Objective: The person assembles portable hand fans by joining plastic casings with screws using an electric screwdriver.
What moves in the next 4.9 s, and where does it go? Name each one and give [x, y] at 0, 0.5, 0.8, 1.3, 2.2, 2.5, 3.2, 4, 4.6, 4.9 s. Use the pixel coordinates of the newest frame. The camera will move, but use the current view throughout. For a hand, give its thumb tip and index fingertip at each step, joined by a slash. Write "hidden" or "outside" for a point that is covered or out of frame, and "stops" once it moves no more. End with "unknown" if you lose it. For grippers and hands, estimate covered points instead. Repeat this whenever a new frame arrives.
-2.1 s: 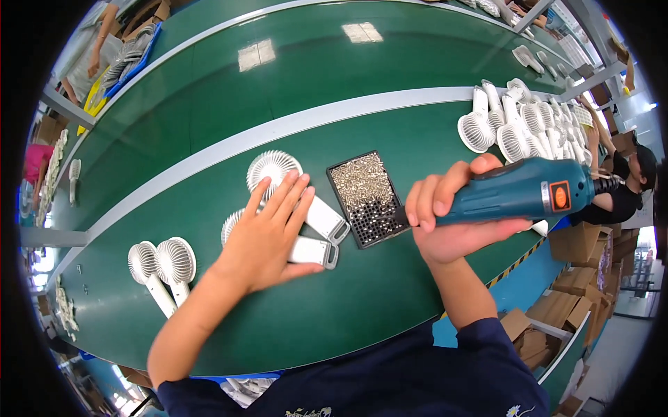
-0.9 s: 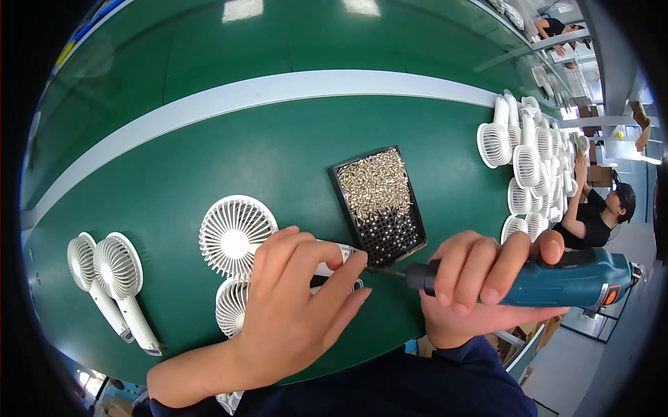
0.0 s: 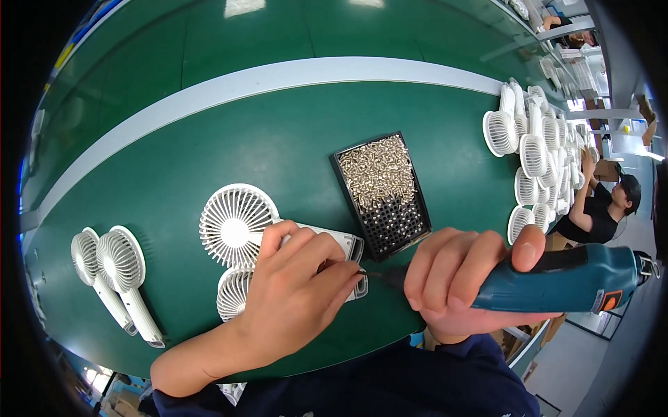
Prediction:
teal electric screwdriver: [532, 279] [526, 306] [515, 296] [511, 295] [501, 305] [530, 310] [536, 275] [509, 336] [501, 325] [492, 351]
left hand: [348, 283]/[351, 273] [348, 278]/[358, 257] [341, 266]/[353, 236] [343, 260]/[346, 236] [336, 261]/[353, 237] [355, 289]/[365, 269] [371, 298]/[374, 282] [335, 269]/[350, 215] [334, 264]/[346, 209] [334, 263]/[347, 208]
right hand: [570, 306]/[538, 250] [548, 339]/[510, 277] [551, 332]/[527, 253] [538, 336]/[488, 258] [522, 332]/[473, 278] [562, 339]/[544, 275] [577, 293]/[560, 232] [526, 362]/[495, 295] [520, 362]/[481, 288] [495, 391]/[480, 310]

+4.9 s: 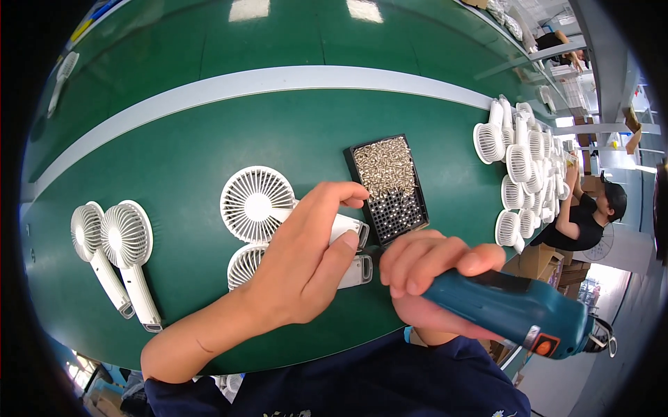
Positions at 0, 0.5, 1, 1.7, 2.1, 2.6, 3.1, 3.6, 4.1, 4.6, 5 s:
teal electric screwdriver: [493, 302] [505, 222] [507, 224] [501, 320] [492, 325] [509, 269] [506, 267] [484, 360] [473, 362] [508, 286] [488, 255]
white handheld fan: [287, 214] [280, 216] [277, 215] [279, 213] [282, 211] [280, 212] [280, 212] [282, 208] [285, 208] [293, 205] [247, 60]
white handheld fan: [261, 271] [261, 271] [261, 271] [277, 270] [277, 271] [279, 270] [280, 269] [273, 270] [274, 272] [280, 265] [231, 95]
left hand: [349, 237]/[359, 193] [345, 238]/[358, 209] [342, 234]/[357, 204] [344, 231]/[356, 205] [344, 229]/[354, 206] [347, 232]/[354, 206] [345, 232]/[355, 206] [344, 228]/[358, 206] [351, 230]/[356, 209] [343, 287]/[352, 217] [248, 108]/[241, 36]
right hand: [500, 347]/[479, 262] [528, 274]/[493, 176] [527, 281]/[481, 175] [532, 342]/[502, 294] [485, 350]/[462, 296] [529, 311]/[504, 229] [520, 310]/[494, 232] [482, 367]/[483, 340] [456, 361]/[455, 338] [531, 313]/[513, 262] [509, 267]/[482, 230]

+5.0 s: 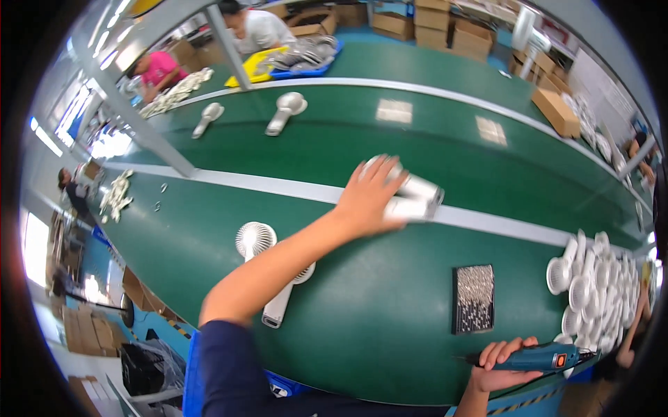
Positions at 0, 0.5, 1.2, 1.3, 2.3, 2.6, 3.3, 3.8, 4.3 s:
teal electric screwdriver: [527, 359] [529, 348] [515, 348] [516, 347] [559, 355] [549, 344] [541, 366] [541, 347] [514, 367]
white handheld fan: [402, 181] [433, 112] stops
white handheld fan: [388, 206] [420, 131] stops
white handheld fan: [289, 287] [289, 287] [289, 287] [289, 287] [348, 318] [384, 340] [384, 334] [384, 334] [383, 340]
white handheld fan: [285, 112] [295, 115] [330, 283] [326, 282] [389, 298] [414, 311] [416, 307] [418, 307] [411, 304]
left hand: [402, 222]/[407, 173] [296, 134]/[289, 120] [339, 334]/[341, 312] [336, 339]/[334, 311] [387, 349]/[408, 302] [432, 357]/[432, 302] [441, 356]/[450, 345] [437, 359]/[452, 335] [433, 315]/[431, 282]
right hand: [541, 370]/[528, 338] [537, 364]/[517, 333] [530, 352]/[507, 335] [530, 353]/[506, 335] [563, 387]/[556, 325] [552, 378]/[544, 318] [558, 388]/[544, 344] [564, 368]/[552, 319] [515, 401]/[503, 341]

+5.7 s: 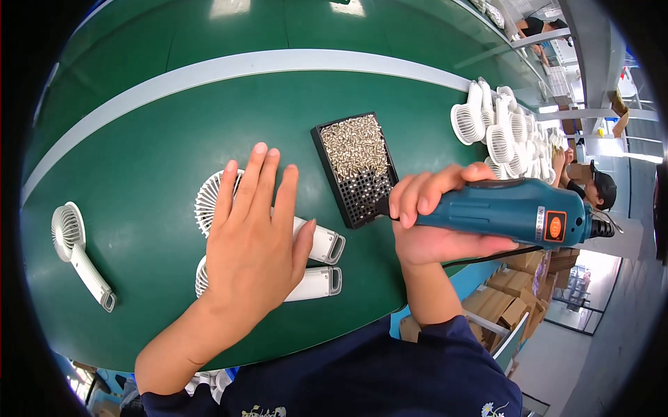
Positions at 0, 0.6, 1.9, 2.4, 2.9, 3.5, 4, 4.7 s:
teal electric screwdriver: [491, 210] [503, 295] [496, 274] [490, 286] [473, 309] [504, 263] [489, 231] [508, 259]
left hand: [303, 224]/[287, 172] [307, 221]/[288, 173] [325, 267]/[319, 264] [323, 271]/[326, 254] [327, 252]/[326, 214] [313, 248]/[321, 222] [315, 246]/[317, 226] [308, 240]/[314, 220]
right hand: [517, 262]/[473, 164] [543, 331]/[521, 263] [539, 301]/[516, 232] [531, 317]/[495, 252] [506, 336]/[458, 276] [537, 301]/[514, 218] [516, 281]/[478, 190] [541, 303]/[519, 218]

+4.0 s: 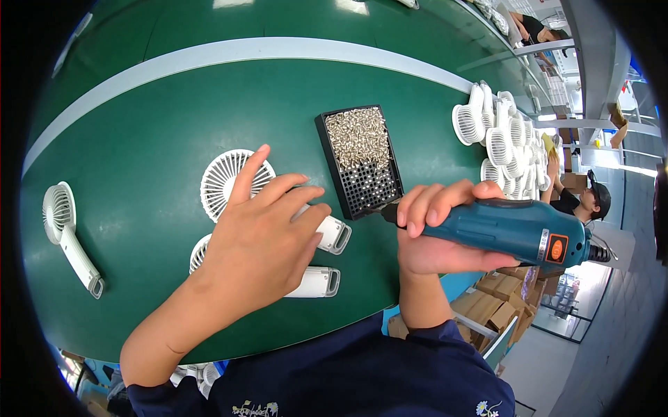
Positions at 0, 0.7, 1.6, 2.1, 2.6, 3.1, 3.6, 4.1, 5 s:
teal electric screwdriver: [493, 227] [511, 255] [455, 360] [503, 227] [497, 210] [494, 228] [474, 354] [440, 385] [473, 245]
white handheld fan: [254, 272] [254, 272] [250, 272] [254, 274] [255, 274] [256, 274] [249, 273] [248, 277] [196, 83]
white handheld fan: [266, 202] [261, 204] [256, 203] [263, 203] [264, 202] [265, 202] [258, 201] [258, 205] [235, 23]
right hand: [516, 279]/[484, 186] [542, 301]/[525, 214] [468, 382]/[429, 329] [526, 273]/[500, 181] [527, 251]/[495, 169] [515, 280]/[487, 186] [496, 357]/[486, 328] [439, 395]/[412, 361] [489, 262]/[466, 223]

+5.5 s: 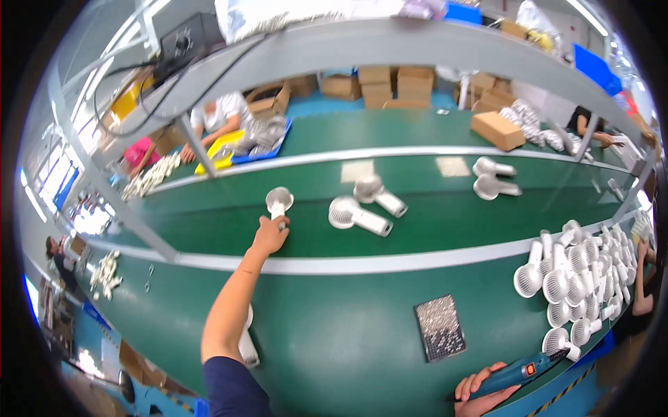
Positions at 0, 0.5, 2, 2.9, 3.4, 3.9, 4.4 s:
teal electric screwdriver: [509, 376] [496, 372] [529, 328] [501, 360] [497, 361] [480, 361] [488, 370]
white handheld fan: [246, 336] [246, 336] [356, 381] [345, 376] stops
white handheld fan: [279, 206] [275, 322] [384, 348] [376, 343] stops
left hand: [293, 231]/[290, 220] [299, 367]/[287, 337] [389, 341]/[385, 321] [408, 379]/[403, 370] [407, 373]/[410, 360] [396, 360]/[408, 354] [399, 364]/[411, 356]
right hand: [521, 386]/[497, 365] [514, 373]/[488, 357] [547, 354]/[517, 305] [538, 373]/[497, 334] [526, 382]/[487, 336] [496, 393]/[462, 339] [512, 395]/[475, 346]

